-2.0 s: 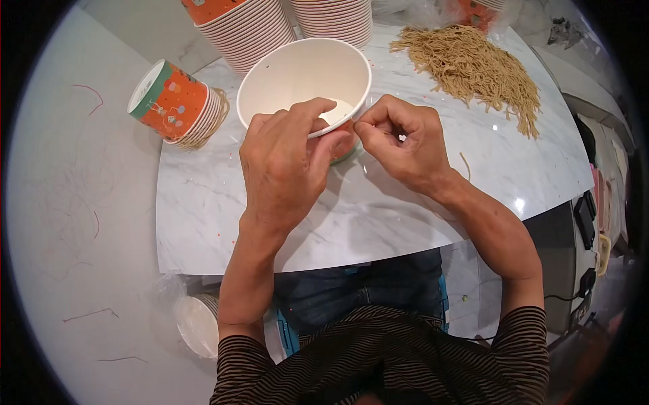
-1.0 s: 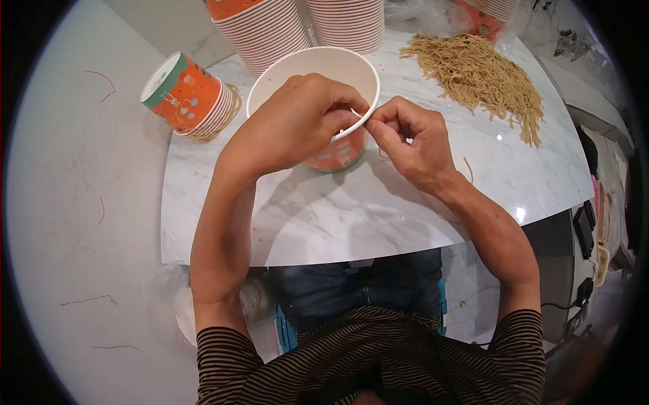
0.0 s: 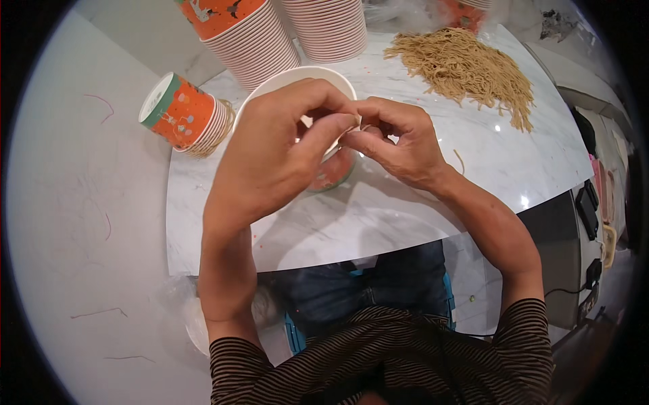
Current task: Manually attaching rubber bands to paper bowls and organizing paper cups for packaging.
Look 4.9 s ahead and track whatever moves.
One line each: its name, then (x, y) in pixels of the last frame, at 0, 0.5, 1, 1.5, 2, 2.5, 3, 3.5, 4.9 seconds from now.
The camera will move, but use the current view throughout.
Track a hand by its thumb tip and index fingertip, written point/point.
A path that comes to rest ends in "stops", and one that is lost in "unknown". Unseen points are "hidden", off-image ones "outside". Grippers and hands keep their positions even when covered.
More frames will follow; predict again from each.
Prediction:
orange paper bucket with white interior: (306, 119) (318, 121) (316, 122) (322, 121) (325, 112) (337, 114) (316, 116) (327, 110) (300, 125)
piece of tan twine: (396, 174) (404, 183) (402, 179) (403, 174) (399, 143) (407, 142) (393, 108) (406, 118) (366, 115)
left hand: (344, 120)/(345, 119) (357, 126)/(351, 88) (356, 137)/(351, 122) (359, 121)/(358, 125) (350, 114)/(352, 119) (374, 133)/(371, 132) (359, 127)/(354, 130) (355, 131)/(350, 132) (333, 99)/(330, 83)
right hand: (347, 139)/(340, 115) (359, 117)/(350, 124) (362, 113)/(348, 114) (363, 109)/(350, 116) (391, 111)/(381, 99) (407, 111)/(397, 109) (424, 110)/(413, 112) (410, 103)/(394, 103) (368, 120)/(371, 119)

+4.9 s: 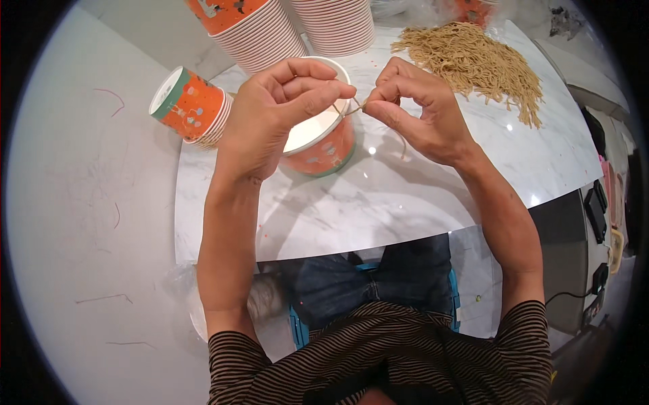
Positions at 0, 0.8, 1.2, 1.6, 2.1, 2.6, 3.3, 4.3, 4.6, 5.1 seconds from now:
piece of tan twine: (367, 105) (381, 110) (379, 120) (379, 121) (379, 111) (379, 109) (379, 110) (376, 109) (386, 122) (385, 124)
left hand: (333, 89)/(332, 74) (360, 109)/(356, 90) (352, 98)/(353, 89) (349, 98)/(351, 91) (345, 91)/(342, 90) (344, 96)/(343, 92) (339, 102)/(338, 110) (352, 99)/(348, 103) stops
right hand: (370, 111)/(373, 110) (374, 96)/(368, 110) (363, 100)/(346, 93) (359, 105)/(357, 109) (360, 109)/(358, 108) (360, 110)/(357, 106) (365, 111)/(363, 108) (373, 111)/(361, 104) (381, 97)/(367, 110) (375, 100)/(364, 115)

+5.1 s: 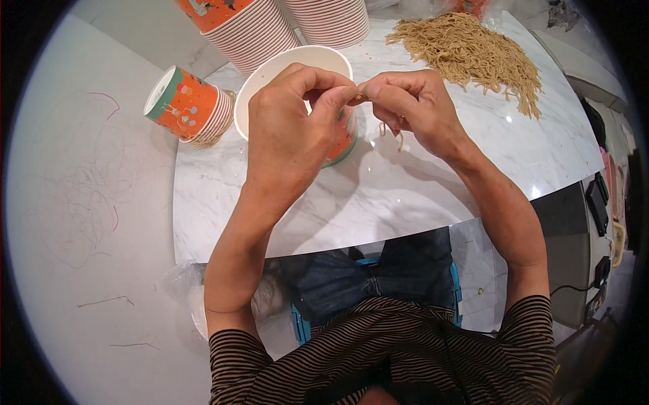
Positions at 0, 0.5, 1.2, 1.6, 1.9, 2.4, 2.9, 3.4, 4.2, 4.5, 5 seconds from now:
orange paper bucket with white interior: (301, 101) (301, 102) (301, 103) (299, 103) (293, 102) (291, 101) (297, 100) (285, 105) (275, 108) stops
piece of tan twine: (380, 115) (378, 117) (374, 106) (373, 101) (379, 98) (378, 92) (378, 82) (390, 94) (414, 133) (404, 131) (352, 176)
left hand: (346, 91)/(344, 91) (343, 93)/(342, 94) (327, 86)/(327, 81) (318, 92)/(327, 87) (340, 107)/(341, 105) (337, 103)/(336, 106) (350, 104)/(346, 97) (328, 127)/(326, 117) (326, 126)/(329, 114) (318, 132)/(319, 114) (323, 127)/(322, 106)
right hand: (369, 91)/(358, 108) (359, 101)/(353, 110) (366, 101)/(354, 105) (371, 94)/(362, 102) (375, 85)/(363, 98) (368, 86)/(367, 83) (381, 80)/(381, 75) (462, 68)/(462, 67) (472, 150)/(476, 149) (462, 145)/(463, 146) (385, 206)/(378, 202)

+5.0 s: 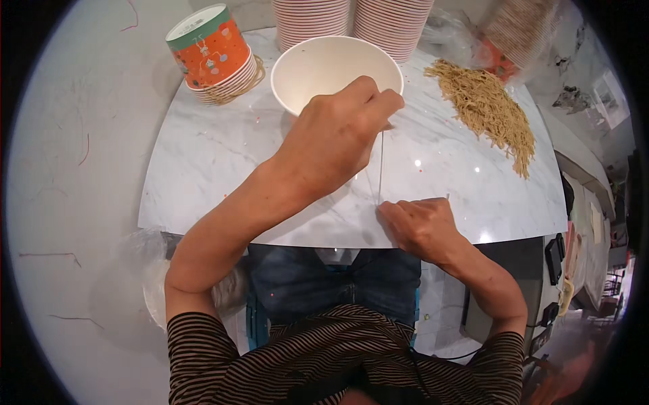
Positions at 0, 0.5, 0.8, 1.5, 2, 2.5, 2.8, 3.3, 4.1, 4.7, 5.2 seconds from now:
orange paper bucket with white interior: (337, 87) (330, 83) (350, 86) (366, 102) (365, 104) (379, 108) (378, 108) (369, 108) (375, 103) (368, 101) (375, 103)
piece of tan twine: (381, 182) (405, 182) (445, 146) (393, 77) (406, 83) (435, 81) (445, 80) (419, 118) (410, 103) (412, 85) (415, 88)
left hand: (377, 129)/(391, 110) (352, 110)/(356, 104) (329, 107)/(346, 100) (316, 125)/(352, 112) (336, 145)/(362, 130) (407, 138)/(417, 93) (443, 126)/(438, 117) (423, 112)/(417, 106) (381, 161)/(390, 123) (385, 147)/(390, 116) (399, 152)/(393, 116)
right hand: (392, 218)/(389, 213) (435, 258)/(437, 253) (557, 215)/(546, 229) (472, 40)/(448, 42) (482, 51)/(456, 49) (478, 75)/(451, 75) (486, 79)/(458, 78) (467, 109)/(459, 83) (430, 135)/(432, 131) (414, 158)/(424, 157) (412, 159)/(424, 160)

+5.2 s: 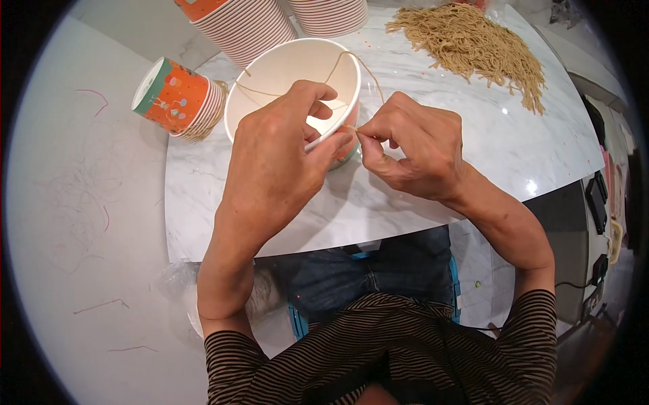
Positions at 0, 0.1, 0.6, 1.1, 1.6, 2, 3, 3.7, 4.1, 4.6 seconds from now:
orange paper bucket with white interior: (297, 97) (298, 97) (302, 97) (305, 97) (306, 99) (306, 99) (283, 109) (273, 109) (287, 102) (294, 96)
piece of tan twine: (338, 60) (338, 60) (343, 60) (347, 63) (345, 61) (344, 61) (330, 94) (335, 88) (318, 67) (320, 63)
left hand: (346, 137)/(326, 100) (347, 138)/(327, 100) (348, 140)/(330, 103) (347, 145)/(334, 104) (332, 119)/(344, 114) (337, 114)/(333, 122) (328, 113)/(324, 106) (337, 129)/(334, 115) (324, 104)/(324, 104) (322, 96)/(324, 103)
right hand: (370, 138)/(378, 136) (368, 138)/(378, 136) (368, 137)/(374, 132) (363, 138)/(367, 130) (366, 133)/(369, 126) (365, 131)/(366, 122) (336, 119)/(329, 122) (373, 115)/(350, 69) (355, 84)/(333, 63) (367, 96)/(347, 91)

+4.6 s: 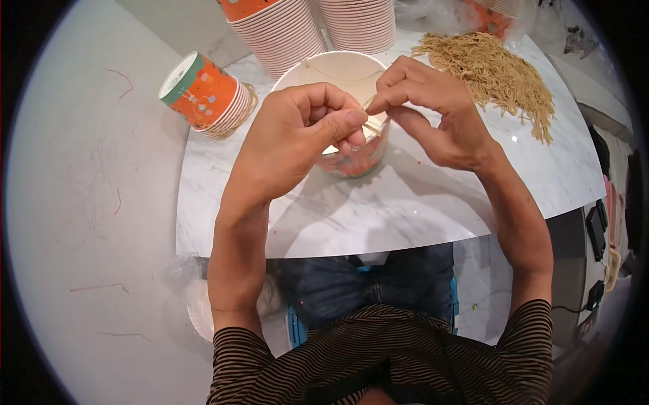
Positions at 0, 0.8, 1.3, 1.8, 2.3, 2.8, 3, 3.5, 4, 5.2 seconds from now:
orange paper bucket with white interior: (335, 108) (332, 108) (332, 104) (321, 106) (325, 106) (327, 101) (333, 102) (333, 102) (330, 101) (327, 105)
piece of tan twine: (360, 81) (363, 119) (358, 97) (358, 101) (368, 101) (354, 85) (354, 86) (358, 87) stops
left hand: (359, 111)/(359, 118) (351, 109)/(345, 81) (351, 120)/(337, 89) (361, 125)/(343, 73) (359, 126)/(355, 87) (356, 114)/(354, 99) (356, 110)/(357, 102) (357, 111)/(355, 102) (357, 110)/(350, 102) (347, 116)/(352, 106)
right hand: (397, 117)/(382, 110) (379, 118)/(384, 114) (375, 120)/(383, 113) (378, 117)/(386, 109) (375, 121)/(384, 115) (381, 108)/(374, 96) (374, 114)/(368, 101) (369, 122)/(373, 121) (375, 115)/(379, 117) (372, 122)/(370, 117)

